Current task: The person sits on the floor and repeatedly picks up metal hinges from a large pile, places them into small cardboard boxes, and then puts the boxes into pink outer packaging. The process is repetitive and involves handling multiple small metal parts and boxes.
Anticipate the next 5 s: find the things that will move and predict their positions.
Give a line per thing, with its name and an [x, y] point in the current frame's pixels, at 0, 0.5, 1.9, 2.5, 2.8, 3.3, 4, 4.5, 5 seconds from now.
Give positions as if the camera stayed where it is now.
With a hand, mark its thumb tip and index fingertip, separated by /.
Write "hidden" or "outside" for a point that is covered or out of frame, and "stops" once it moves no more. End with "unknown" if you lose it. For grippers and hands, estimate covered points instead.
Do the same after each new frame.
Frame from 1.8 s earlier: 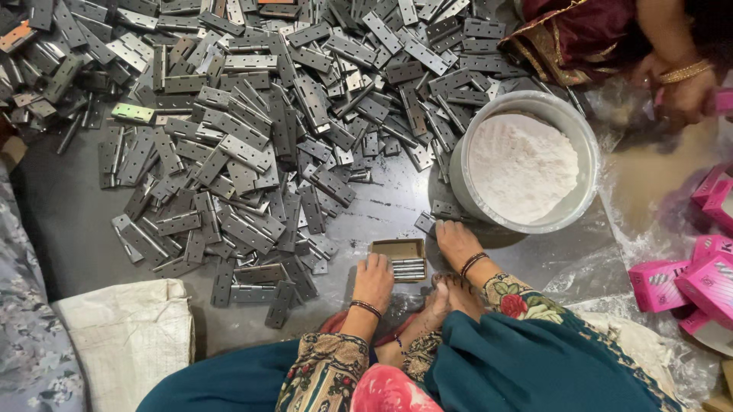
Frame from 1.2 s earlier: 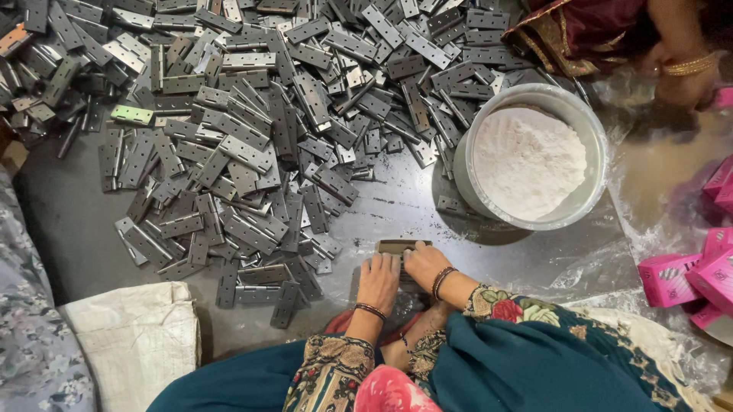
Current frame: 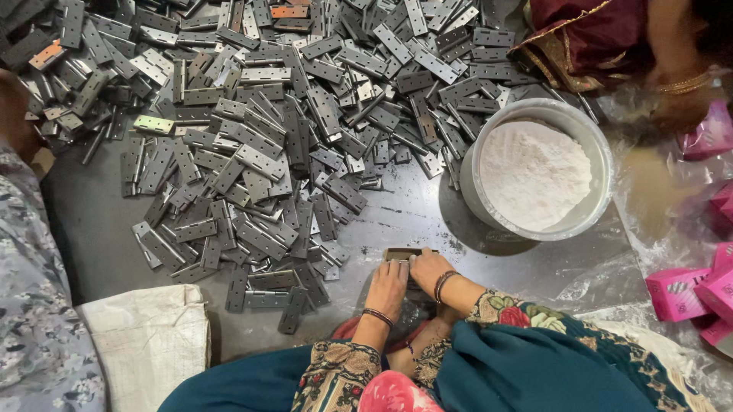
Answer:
steel hinge: hidden hidden [424, 209] [424, 209] [430, 214] [438, 222] [448, 230] [428, 242] [407, 255]
dark steel hinge: hidden hidden [393, 105] [387, 138] [385, 151] [382, 170] [407, 201] stops
right hand: [418, 270]/[418, 264] [384, 223]/[366, 208] [419, 78]/[422, 82] [376, 178]/[365, 170] [372, 196]/[342, 182] [418, 235]/[391, 200] [460, 241]/[457, 231] [471, 240]/[464, 220] [419, 262]/[415, 256]

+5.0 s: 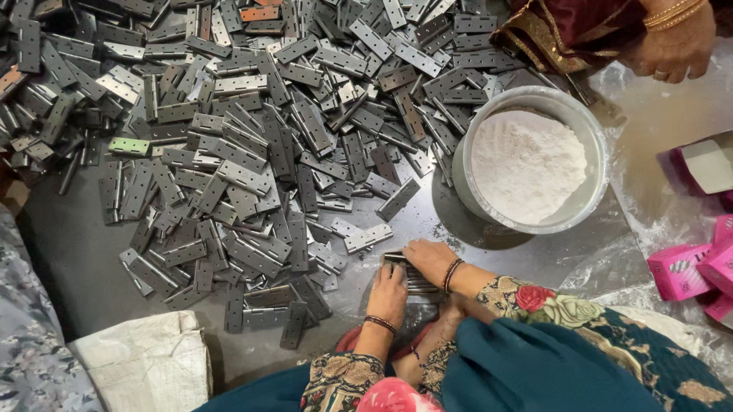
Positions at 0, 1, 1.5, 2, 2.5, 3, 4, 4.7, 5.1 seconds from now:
dark steel hinge: [399, 199] [404, 206] [408, 261] [403, 262] [401, 256] hidden hidden hidden hidden
shiny steel hinge: [369, 238] [369, 238] [369, 238] [369, 238] [369, 238] [376, 236] [403, 256] [419, 268] [421, 270]
left hand: [400, 289]/[400, 267] [401, 289]/[401, 264] [403, 289]/[401, 269] [402, 289]/[403, 263] [401, 286]/[402, 258] [402, 288]/[401, 264] [386, 261]/[384, 254] [403, 277]/[392, 270] [403, 281]/[397, 268]
right hand: [415, 262]/[411, 257] [420, 212]/[413, 197] [438, 263]/[437, 257] [424, 273]/[416, 267] [422, 272]/[419, 267] [381, 240]/[375, 234] [427, 263]/[421, 253] [440, 272]/[437, 259] [441, 275]/[435, 257]

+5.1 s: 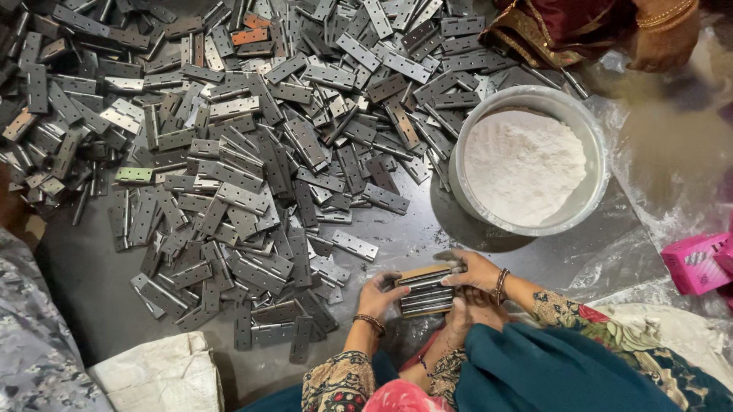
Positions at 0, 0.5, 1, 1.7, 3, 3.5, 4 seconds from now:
small brown cardboard box: [425, 291] [427, 289] [426, 255] outside stops
left hand: [407, 289]/[401, 275] [407, 281]/[401, 267] [396, 259]/[398, 240] [341, 295]/[333, 272] [352, 276]/[347, 249] unknown
right hand: [445, 281]/[438, 262] [442, 274]/[438, 261] [498, 186]/[492, 173] [501, 190]/[502, 183] [515, 264]/[481, 253] [632, 222]/[629, 208] outside

